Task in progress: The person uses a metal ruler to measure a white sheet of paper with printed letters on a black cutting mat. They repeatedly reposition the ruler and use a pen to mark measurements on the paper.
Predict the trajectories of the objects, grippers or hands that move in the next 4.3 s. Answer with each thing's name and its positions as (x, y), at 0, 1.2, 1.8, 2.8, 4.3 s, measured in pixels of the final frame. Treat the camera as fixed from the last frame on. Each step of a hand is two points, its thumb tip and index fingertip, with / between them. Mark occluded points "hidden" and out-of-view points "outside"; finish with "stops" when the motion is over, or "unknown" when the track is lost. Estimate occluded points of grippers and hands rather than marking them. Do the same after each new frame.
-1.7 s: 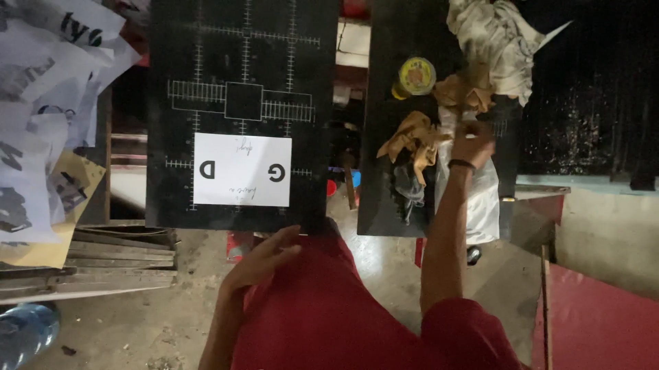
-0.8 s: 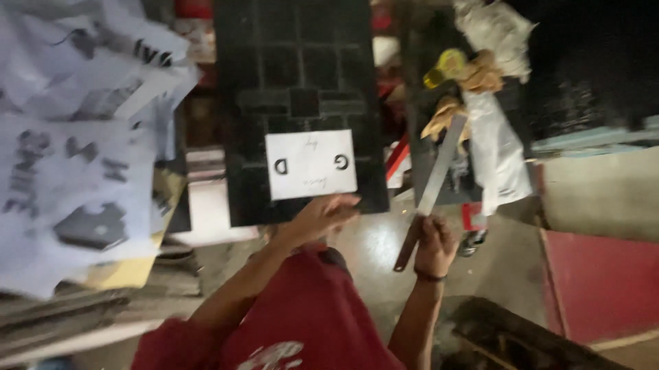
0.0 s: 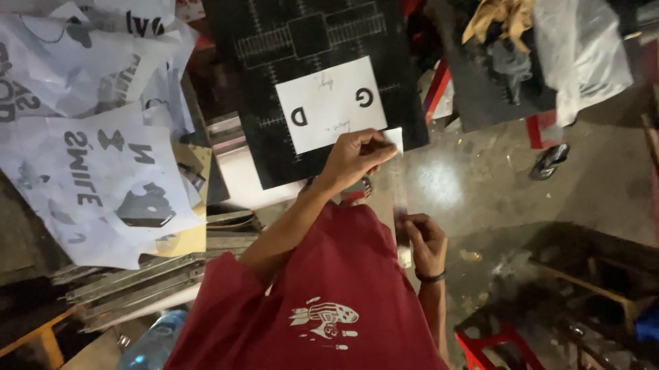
metal ruler: (398, 197) (388, 199) (351, 189) (354, 191) (357, 187)
left hand: (394, 153)/(389, 155) (392, 137)/(386, 142) (322, 116)/(327, 113) (330, 134)/(329, 122) (339, 140)/(345, 131)
right hand: (409, 223)/(405, 222) (389, 236)/(388, 236) (359, 211)/(360, 216) (363, 207)/(364, 213) (366, 206)/(369, 209)

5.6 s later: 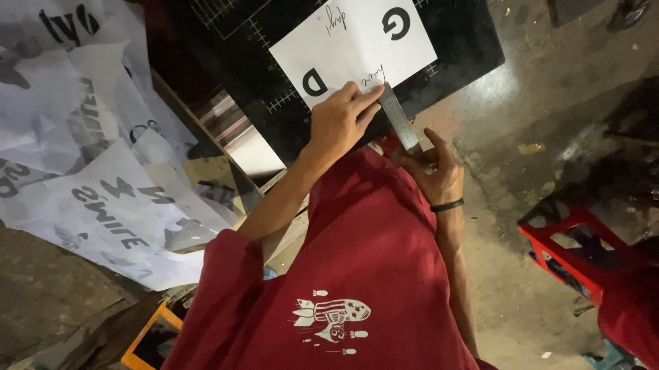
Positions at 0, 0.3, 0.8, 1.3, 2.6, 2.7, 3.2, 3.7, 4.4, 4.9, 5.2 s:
metal ruler: (415, 151) (415, 149) (415, 149) (413, 150) (414, 149) (413, 149) (413, 151) (439, 137) outside outside outside
left hand: (378, 104)/(381, 91) (377, 104)/(381, 90) (377, 104)/(383, 90) (377, 105)/(382, 90) (377, 105)/(382, 89) (377, 105)/(382, 90) (378, 106)/(380, 91) (366, 104)/(363, 79) (373, 89)/(372, 72) (401, 83)/(405, 24) (413, 68)/(411, 19)
right hand: (400, 159)/(426, 131) (401, 159)/(419, 134) (402, 157)/(416, 136) (400, 157)/(415, 138) (404, 157)/(416, 137) (404, 157)/(416, 137) (401, 158)/(412, 141) (436, 158)/(451, 140) outside outside outside

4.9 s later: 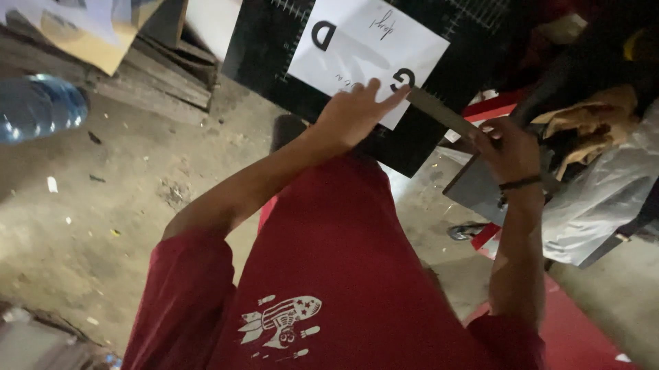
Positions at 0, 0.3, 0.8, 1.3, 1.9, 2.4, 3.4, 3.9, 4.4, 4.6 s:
metal ruler: (479, 138) (480, 138) (483, 136) (484, 135) (484, 135) (486, 135) (489, 139) stops
left hand: (364, 113)/(407, 88) (379, 116)/(412, 91) (378, 120)/(408, 93) (380, 116)/(408, 93) (378, 116)/(409, 91) (379, 117)/(412, 93) (392, 119)/(413, 97) stops

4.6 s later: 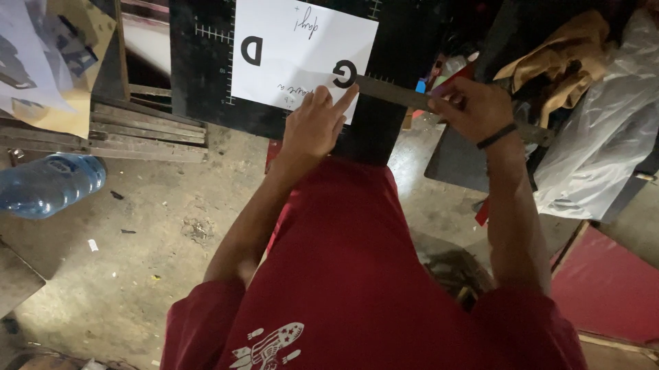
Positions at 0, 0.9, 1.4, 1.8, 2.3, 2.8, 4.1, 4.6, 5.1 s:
metal ruler: (453, 108) (357, 74) (140, 44) (89, 24) (121, 19) stops
left hand: (340, 117)/(356, 86) (295, 134)/(311, 89) (111, 62)/(125, 49) (84, 27)/(102, 23) (113, 20)/(107, 21) (102, 16)/(95, 24) (96, 18)/(89, 23) (103, 15)/(90, 23) (112, 12)/(100, 23)
right hand: (427, 99)/(443, 96) (346, 111)/(344, 124) (300, 102)/(314, 91) (305, 101)/(320, 87) (305, 103)/(319, 89) stops

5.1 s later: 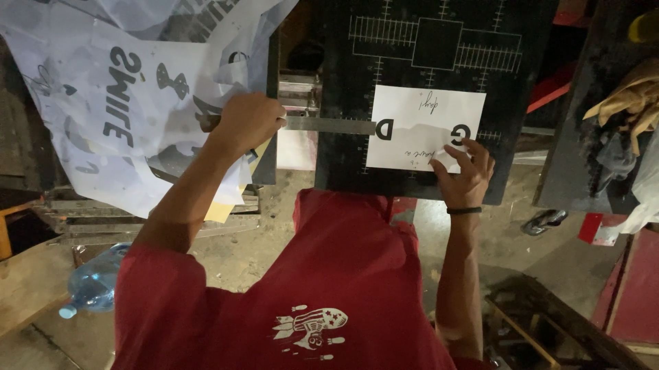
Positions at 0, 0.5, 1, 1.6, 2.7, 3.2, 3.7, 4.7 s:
metal ruler: (289, 123) (290, 125) (397, 160) (545, 134) (541, 153) stops
left hand: (287, 118)/(276, 127) (288, 127)/(276, 128) (369, 181)/(373, 171) (391, 158)/(375, 139) (391, 152)/(368, 137) stops
right hand: (431, 159)/(447, 148) (430, 160)/(448, 148) (426, 187)/(420, 169) (549, 144)/(555, 135) (533, 156)/(531, 147) stops

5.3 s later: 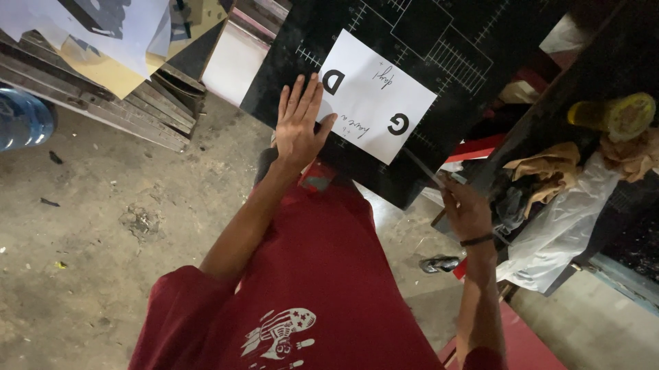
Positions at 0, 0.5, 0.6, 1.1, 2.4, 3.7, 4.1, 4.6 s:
metal ruler: (450, 192) (450, 193) (457, 192) (463, 184) (470, 180) (471, 179) (471, 178) (461, 179)
left hand: (336, 113)/(323, 84) (336, 113)/(323, 84) (337, 114)/(323, 84) (338, 113)/(326, 86) (339, 115)/(327, 86) (339, 114)/(326, 87) (341, 114)/(325, 84) (340, 127)/(315, 79)
right hand: (441, 189)/(441, 179) (443, 192)/(445, 183) (454, 192)/(456, 183) (454, 177)/(452, 171) (455, 166)/(459, 164) (455, 165)/(458, 164) (454, 164)/(458, 163) (470, 183)/(470, 178)

